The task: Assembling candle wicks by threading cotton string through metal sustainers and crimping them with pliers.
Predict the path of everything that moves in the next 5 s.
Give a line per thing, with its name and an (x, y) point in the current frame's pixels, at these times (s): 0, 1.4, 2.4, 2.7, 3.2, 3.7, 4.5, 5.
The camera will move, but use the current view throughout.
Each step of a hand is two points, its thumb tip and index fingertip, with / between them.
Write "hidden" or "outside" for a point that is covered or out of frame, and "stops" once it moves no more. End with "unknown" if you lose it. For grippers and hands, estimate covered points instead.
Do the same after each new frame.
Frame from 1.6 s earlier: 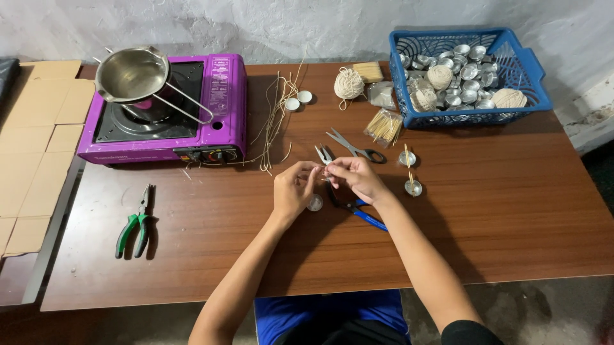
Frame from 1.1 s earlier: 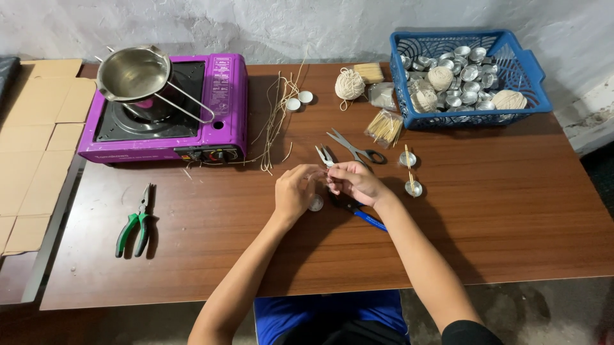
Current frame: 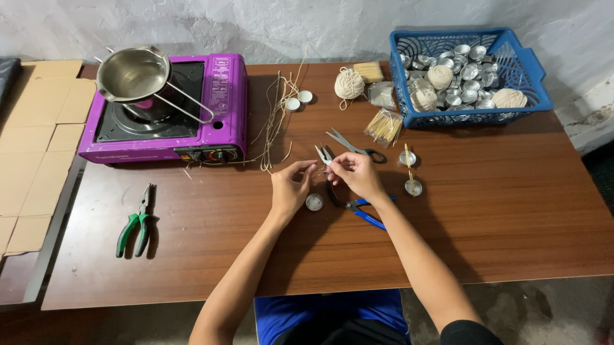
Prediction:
blue-handled wire cutters: (363, 213) (363, 213) (363, 213) (363, 213) (365, 208) (355, 178) (343, 170) (343, 170)
long thin copper wire: (319, 169) (319, 167) (319, 167) (312, 162) (306, 157) (311, 162) stops
left hand: (314, 167)/(317, 163) (328, 176)/(328, 164) (326, 171)/(327, 163) (316, 166)/(317, 158) (306, 159)/(307, 151) (313, 164)/(313, 156) stops
right hand: (330, 165)/(328, 166) (326, 166)/(330, 152) (325, 166)/(328, 152) (343, 178)/(351, 168) (368, 226)/(373, 200) (354, 191)/(352, 171) (339, 180)/(342, 165) (341, 177)/(341, 166)

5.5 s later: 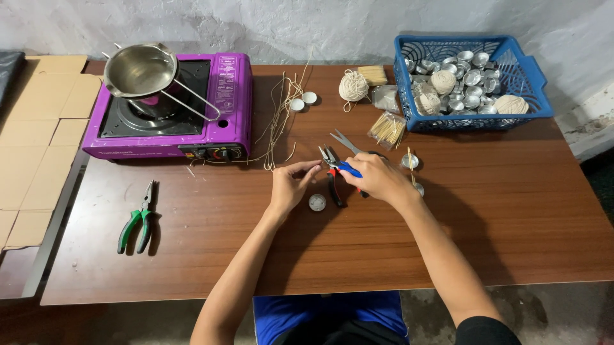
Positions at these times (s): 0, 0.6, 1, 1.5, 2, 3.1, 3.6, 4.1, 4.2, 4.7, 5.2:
blue-handled wire cutters: (347, 169) (346, 168) (348, 168) (347, 173) (362, 213) (367, 218) stops
clear bag of toothpicks: (388, 128) (388, 128) (388, 128) (388, 128) (388, 128) (388, 128) (388, 128) (387, 116) (387, 117) (381, 122) (379, 120)
long thin copper wire: (318, 165) (316, 166) (300, 162) hidden hidden (295, 160) hidden hidden hidden hidden hidden
short piece of copper wire: hidden hidden (327, 164) (323, 169) (304, 156) (334, 173) (320, 165) stops
left hand: (321, 168)/(322, 161) (319, 168)/(321, 162) (305, 165)/(305, 159) (318, 172)/(319, 168) (304, 160)/(306, 159) (333, 178)/(332, 176) (318, 167)/(317, 166) stops
right hand: (343, 176)/(350, 171) (340, 171)/(352, 175) (344, 174)/(354, 169) (345, 180)/(355, 169) (355, 218)/(370, 208) (336, 170)/(337, 170) (373, 144)/(369, 136) (377, 139)/(379, 140) (370, 146)/(371, 144) (382, 145)/(383, 116) (378, 141)/(381, 113)

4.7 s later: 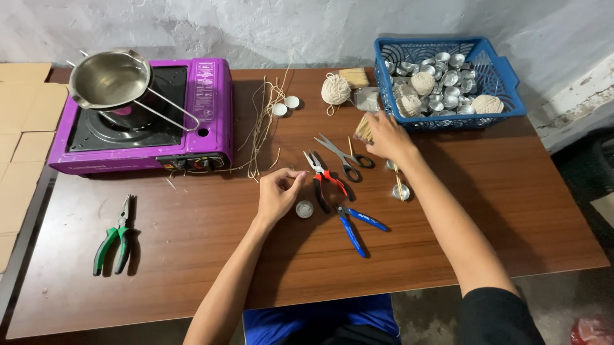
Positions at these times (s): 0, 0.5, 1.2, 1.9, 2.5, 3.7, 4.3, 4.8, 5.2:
pair of wooden toothpicks: (350, 147) (350, 147) (350, 147) (350, 147) (350, 147) (348, 140) (310, 173) stops
left hand: (303, 176)/(303, 176) (304, 176)/(304, 175) (304, 176)/(304, 177) (304, 176)/(304, 176) (305, 176)/(305, 175) (304, 175)/(304, 173) (300, 166)/(299, 162) (303, 168)/(301, 161) (304, 171)/(302, 166)
right hand: (367, 149)/(367, 120) (362, 145)/(364, 117) (364, 134)/(352, 134) (357, 134)/(359, 137) (356, 144)/(357, 145) (350, 147)/(351, 147) (316, 180)/(314, 177) (312, 178)/(308, 174) (313, 175)/(309, 172)

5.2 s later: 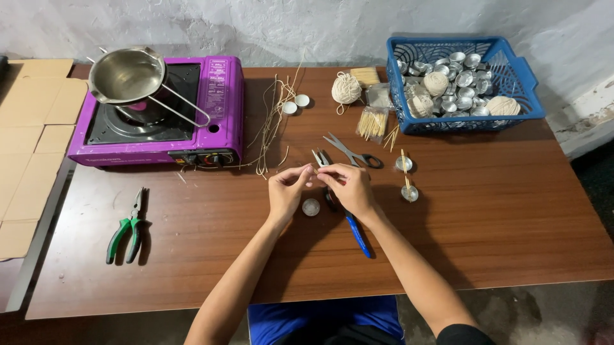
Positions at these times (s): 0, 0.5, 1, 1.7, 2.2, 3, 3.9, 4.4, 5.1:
short piece of copper wire: (312, 168) (314, 173) (320, 177) (319, 175) (321, 174) (319, 173) (320, 174) (323, 175) (319, 180)
left hand: (311, 169)/(310, 163) (309, 169)/(313, 169) (317, 179)/(321, 183) (321, 177)/(319, 173) (322, 176)/(321, 174) (323, 177)/(322, 174) (324, 178)/(323, 173) (325, 180)/(323, 176) (315, 177)/(309, 182)
right hand: (320, 173)/(316, 170) (324, 174)/(323, 165) (324, 177)/(321, 172) (326, 178)/(321, 172) (327, 178)/(323, 174) (328, 175)/(321, 170) (327, 175)/(322, 171) (331, 175)/(326, 173) (330, 184)/(325, 183)

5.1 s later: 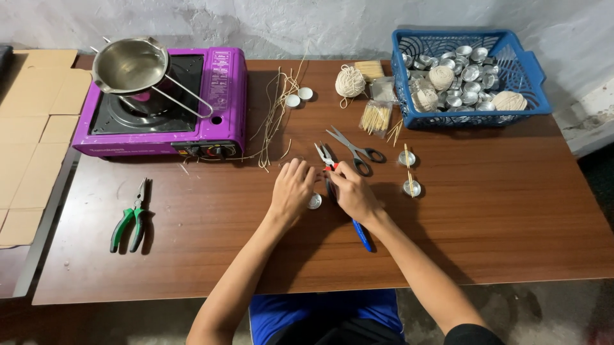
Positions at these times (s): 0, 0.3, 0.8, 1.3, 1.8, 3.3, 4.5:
left hand: (316, 171)/(310, 176) (318, 175)/(310, 174) (323, 172)/(321, 173) (324, 172)/(322, 171) (325, 172)/(324, 166) (328, 173)/(325, 173) (324, 175)/(321, 175)

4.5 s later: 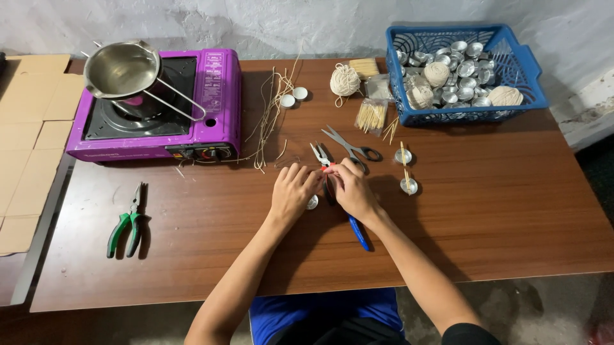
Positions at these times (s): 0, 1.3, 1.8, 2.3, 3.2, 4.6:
right hand: (329, 174)/(325, 172) (319, 184)/(316, 178) (324, 180)/(319, 176) (327, 172)/(324, 165) (320, 184)/(318, 172) (323, 177)/(326, 165)

